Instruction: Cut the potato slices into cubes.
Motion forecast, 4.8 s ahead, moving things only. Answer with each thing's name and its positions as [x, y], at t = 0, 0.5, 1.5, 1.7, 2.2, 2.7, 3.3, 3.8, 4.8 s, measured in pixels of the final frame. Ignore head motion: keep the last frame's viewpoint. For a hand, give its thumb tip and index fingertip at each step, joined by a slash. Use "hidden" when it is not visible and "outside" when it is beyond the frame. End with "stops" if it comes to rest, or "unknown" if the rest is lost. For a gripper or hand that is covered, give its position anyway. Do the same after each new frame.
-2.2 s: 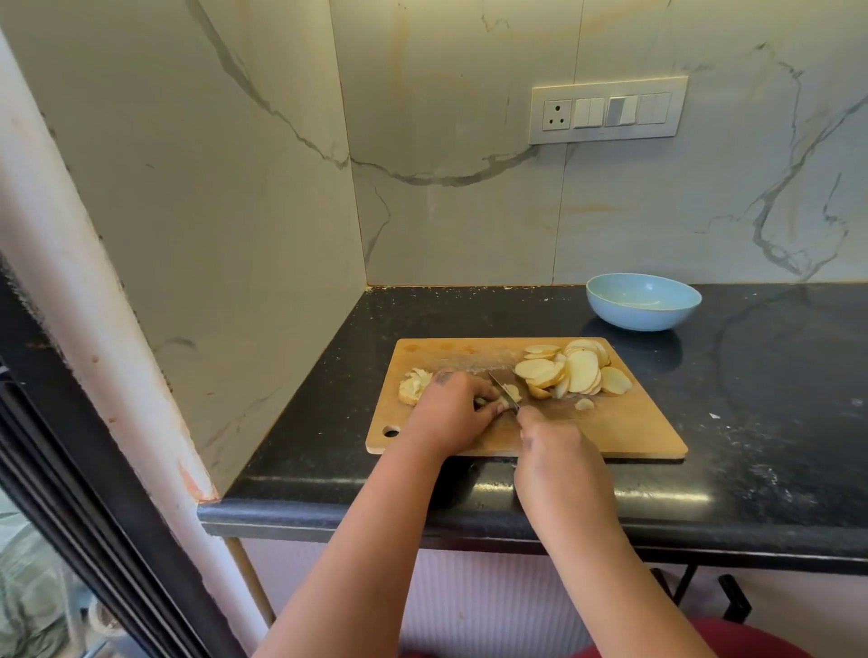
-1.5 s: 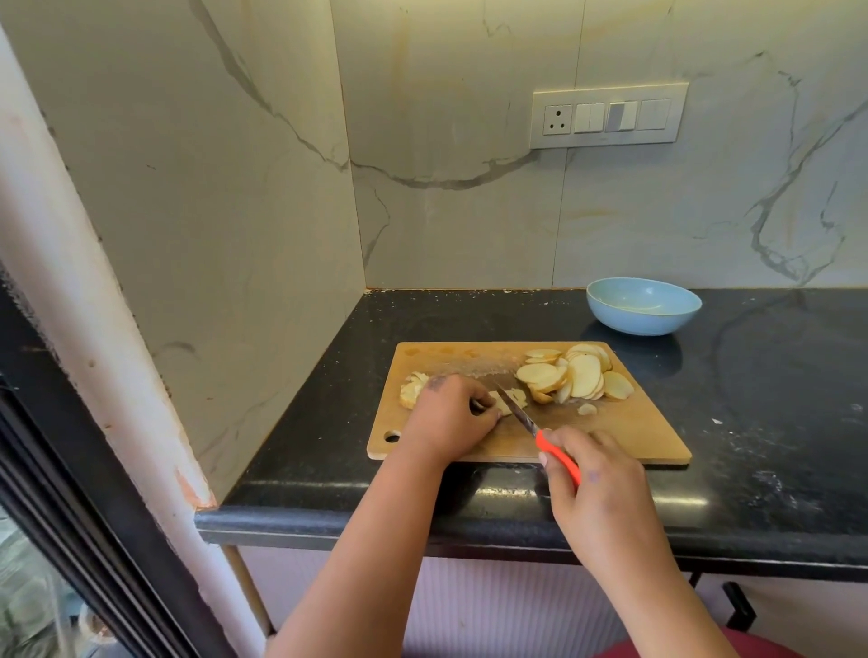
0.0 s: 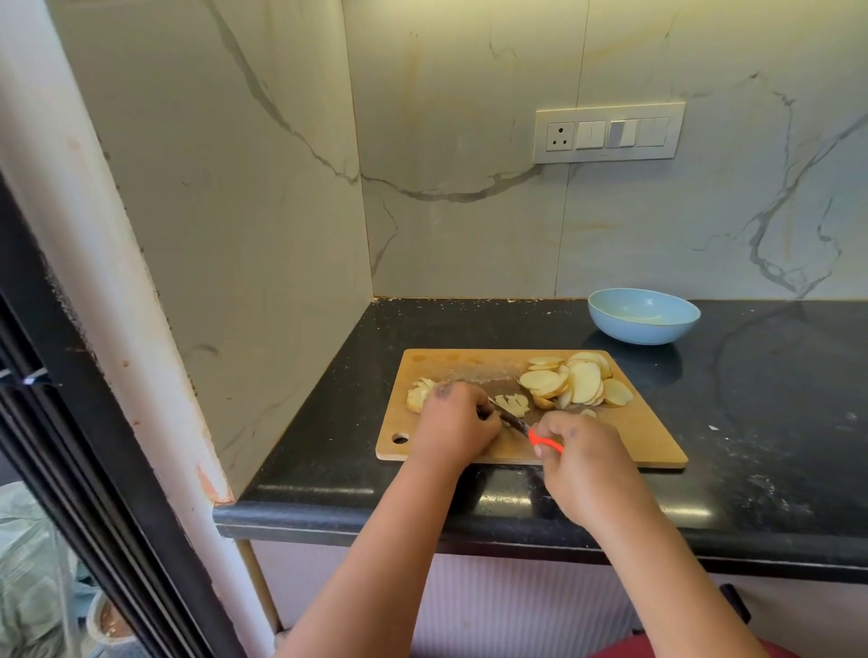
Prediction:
knife with orange-red handle: [526, 431] [553, 393] [564, 394] [566, 393] [573, 390] [596, 383] [600, 381] [597, 380] [547, 441]
large potato slice: [540, 380] [540, 380] [540, 380] [540, 380] [540, 380] [540, 380] [548, 375] [540, 359] [512, 421]
left hand: [494, 406]/[492, 411] [481, 411]/[486, 400] [475, 370]/[471, 380] [449, 356]/[457, 355] [563, 450]/[562, 440] [429, 368]/[452, 350] [549, 366]/[519, 375] [531, 338]/[526, 342] [507, 410]/[503, 399]
right hand: [541, 437]/[526, 426] [564, 403]/[558, 397] [573, 401]/[568, 393] [573, 400]/[567, 394] [581, 397]/[575, 395] [605, 392]/[600, 386] [611, 392]/[604, 380] [607, 393]/[602, 380] [552, 454]/[546, 424]

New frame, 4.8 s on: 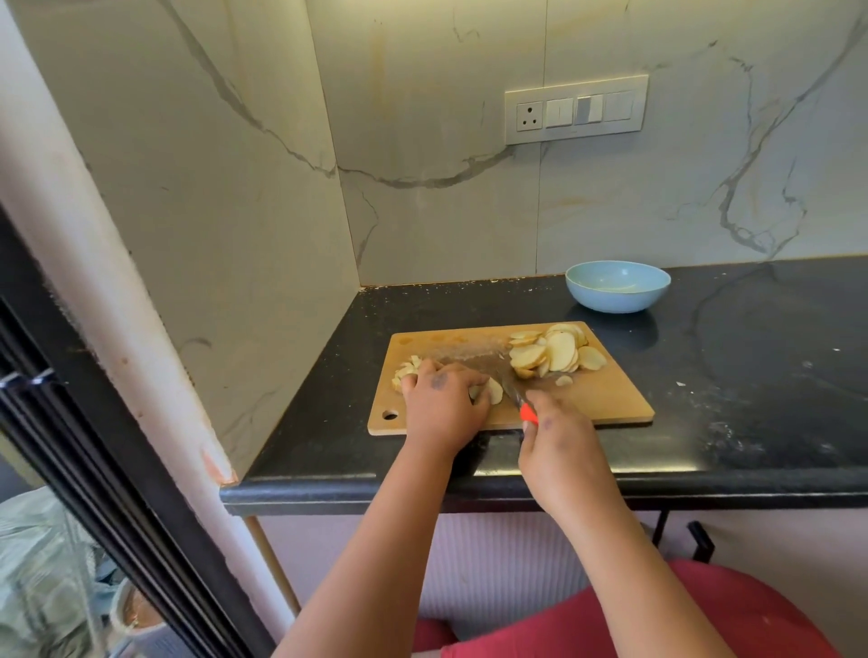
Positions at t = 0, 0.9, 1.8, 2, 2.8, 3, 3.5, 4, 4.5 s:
knife with orange-red handle: [523, 406] [510, 406] [521, 411] [512, 411] [534, 398] [512, 410] [500, 396] [520, 397] [487, 398]
left hand: [488, 382]/[485, 372] [486, 381]/[482, 372] [479, 380]/[478, 372] [480, 380]/[477, 371] [470, 377]/[470, 368] [469, 378]/[472, 372] [469, 378]/[473, 376] [461, 378]/[460, 375] [460, 377]/[462, 373]
right hand: [529, 417]/[522, 390] [520, 425]/[510, 396] [529, 419]/[521, 404] [519, 423]/[509, 402] [544, 404]/[531, 393] [521, 419]/[509, 400] [525, 420]/[506, 391] [532, 406]/[517, 392] [509, 427]/[492, 401]

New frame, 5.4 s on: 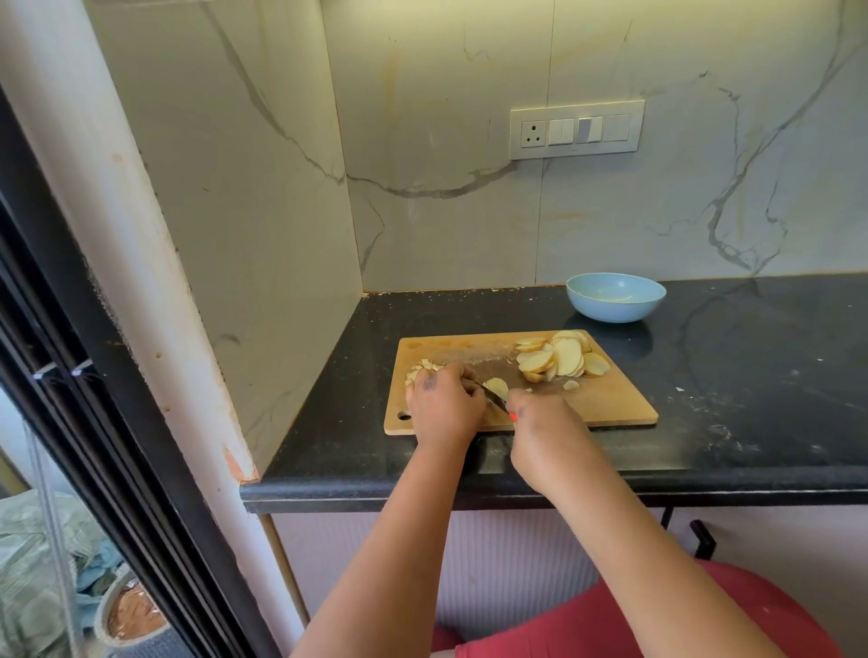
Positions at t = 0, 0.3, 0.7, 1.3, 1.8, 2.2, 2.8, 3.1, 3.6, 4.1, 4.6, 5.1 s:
knife with orange-red handle: [505, 407] [550, 420] [587, 360] [578, 367] [563, 408] [554, 408] [538, 397] [541, 414] [520, 391] [533, 416] [529, 399] [507, 398]
large potato slice: [495, 389] [496, 392] [496, 387] [516, 384] [516, 387] [516, 388] [517, 389] [517, 390] [513, 390] [515, 393] [512, 390] [521, 390]
left hand: [470, 380]/[470, 374] [471, 381]/[470, 375] [514, 385]/[480, 380] [520, 390]/[506, 366] [520, 394]/[509, 371] [516, 392]/[510, 385] [516, 395]/[510, 391] [512, 395]/[506, 387] [510, 396]/[505, 405] [503, 391]/[497, 394] [505, 390]/[500, 390] [491, 388]/[486, 395]
right hand: [526, 440]/[506, 401] [567, 424]/[549, 422] [595, 378]/[588, 363] [584, 384]/[576, 368] [568, 418]/[560, 417] [562, 428]/[551, 418] [545, 411]/[536, 401] [551, 434]/[542, 427] [542, 411]/[525, 396] [545, 431]/[534, 424] [536, 409]/[526, 392] [536, 418]/[519, 417]

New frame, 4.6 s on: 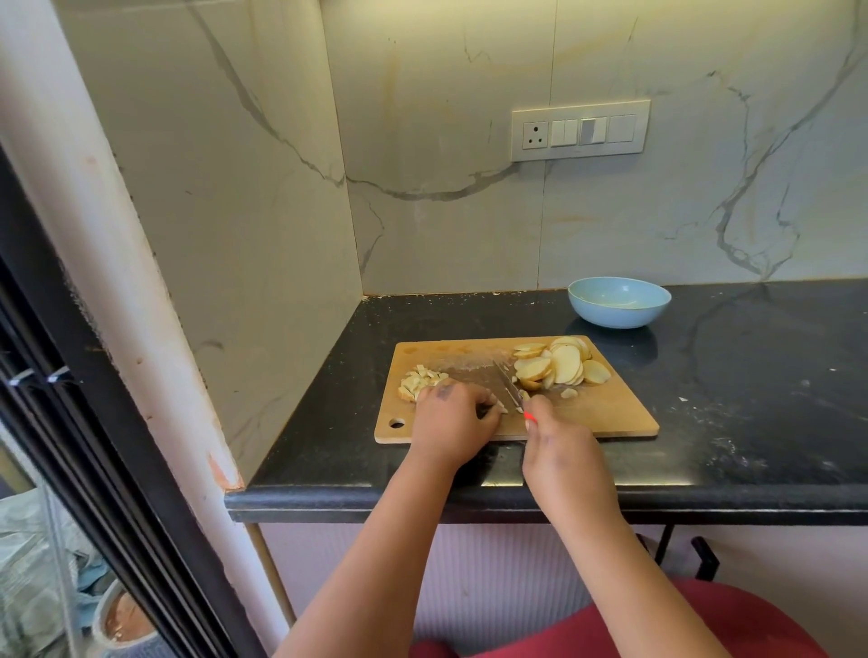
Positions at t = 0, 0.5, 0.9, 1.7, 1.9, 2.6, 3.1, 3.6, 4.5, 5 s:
knife with orange-red handle: [523, 410] [501, 408] [533, 404] [571, 367] [567, 368] [556, 371] [556, 373] [556, 372] [563, 371] [560, 381]
large potato slice: [506, 400] [515, 400] [511, 399] [528, 399] [518, 393] hidden hidden hidden hidden hidden
small potato slice: [532, 384] [532, 384] [532, 384] [532, 384] [532, 384] [532, 384] [532, 384] [532, 384] [525, 380] [513, 387]
left hand: [500, 399]/[496, 399] [486, 397]/[481, 404] [480, 394]/[477, 401] [546, 398]/[530, 392] [525, 387]/[517, 382] [467, 365]/[485, 349] [518, 384]/[520, 376] [460, 366]/[465, 363] [520, 372]/[510, 357] [498, 382]/[493, 376]
right hand: [530, 420]/[521, 402] [530, 429]/[513, 428] [543, 417]/[532, 407] [574, 378]/[574, 363] [569, 382]/[568, 369] [561, 390]/[558, 377] [559, 388]/[558, 376] [558, 389]/[557, 376] [562, 383]/[563, 372] [560, 405]/[560, 387]

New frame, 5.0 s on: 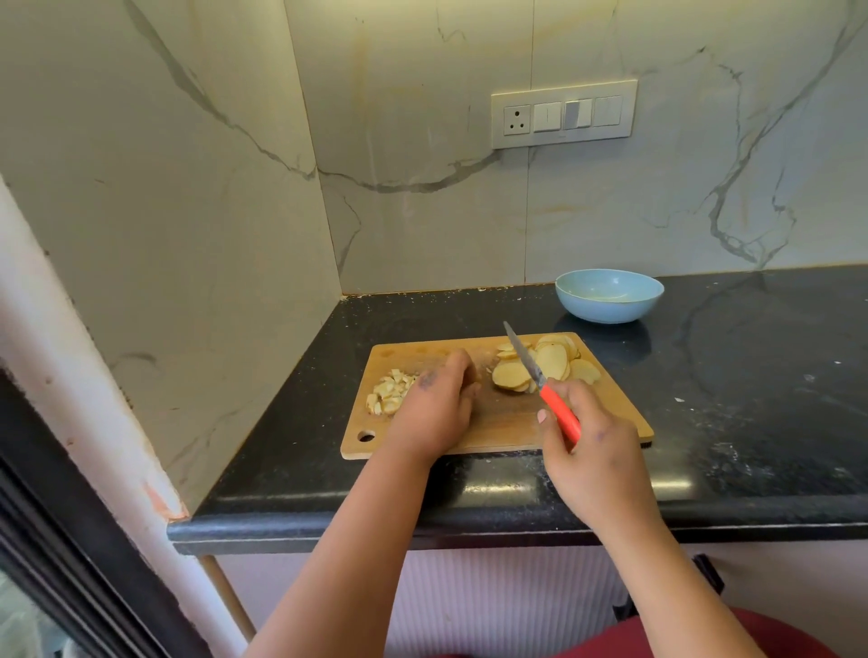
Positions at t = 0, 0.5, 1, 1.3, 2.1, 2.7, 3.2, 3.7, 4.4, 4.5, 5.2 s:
knife with orange-red handle: [542, 385] [511, 426] [514, 417] [507, 426] [507, 416] [493, 421] [520, 440] [509, 429] [523, 425] [534, 425] [545, 406]
small potato slice: [490, 395] [476, 405] [477, 403] [476, 403] [475, 402] [471, 400] [478, 399] stops
left hand: [477, 386]/[472, 381] [483, 402]/[479, 404] [479, 406]/[473, 401] [477, 402]/[474, 399] [470, 399]/[474, 396] [465, 395]/[466, 391] [460, 391]/[466, 385] [465, 394]/[467, 393] [452, 393]/[450, 392] [439, 389]/[448, 381] [455, 382]/[455, 381]
right hand: [543, 413]/[542, 392] [518, 442]/[506, 434] [516, 430]/[508, 422] [514, 445]/[507, 433] [509, 435]/[504, 427] [510, 443]/[494, 433] [533, 448]/[521, 446] [517, 450]/[505, 436] [537, 428]/[527, 424] [540, 422]/[533, 425] [552, 421]/[542, 410]

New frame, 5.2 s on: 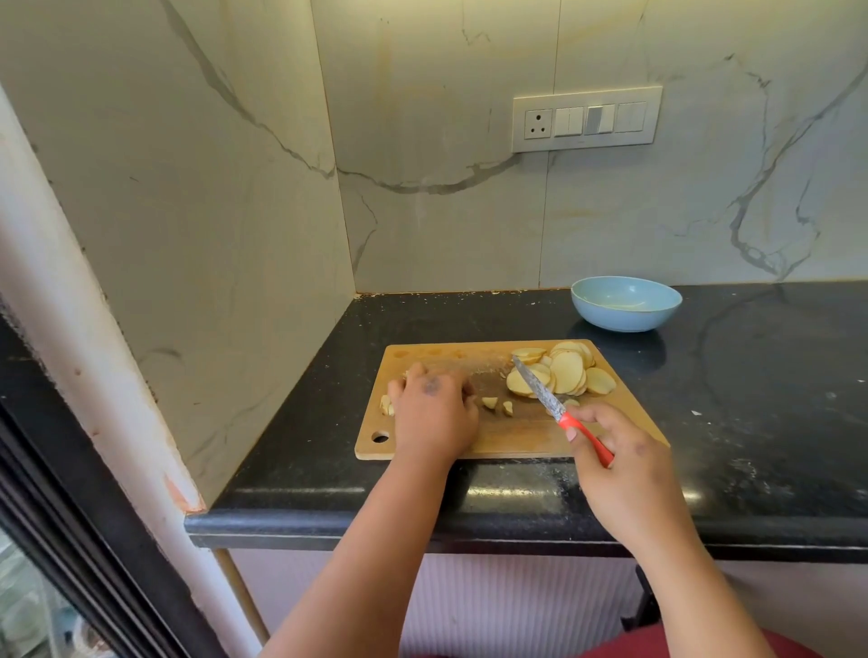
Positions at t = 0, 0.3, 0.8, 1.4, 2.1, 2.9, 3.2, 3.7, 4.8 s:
knife with orange-red handle: [562, 415] [560, 417] [528, 434] [532, 438] [564, 415] [532, 431] [526, 432] [568, 449] [593, 390]
left hand: [470, 386]/[469, 385] [489, 395]/[495, 375] [484, 396]/[477, 370] [478, 394]/[471, 367] [481, 384]/[481, 381] [490, 390]/[484, 384] [484, 390]/[481, 389] [474, 387]/[469, 386] [549, 395]/[537, 395]
right hand: [569, 430]/[559, 418] [570, 435]/[558, 420] [533, 453]/[522, 435] [542, 444]/[527, 439] [571, 427]/[563, 417] [539, 448]/[528, 430] [532, 446]/[519, 428] [576, 454]/[569, 456] [600, 405]/[592, 391]

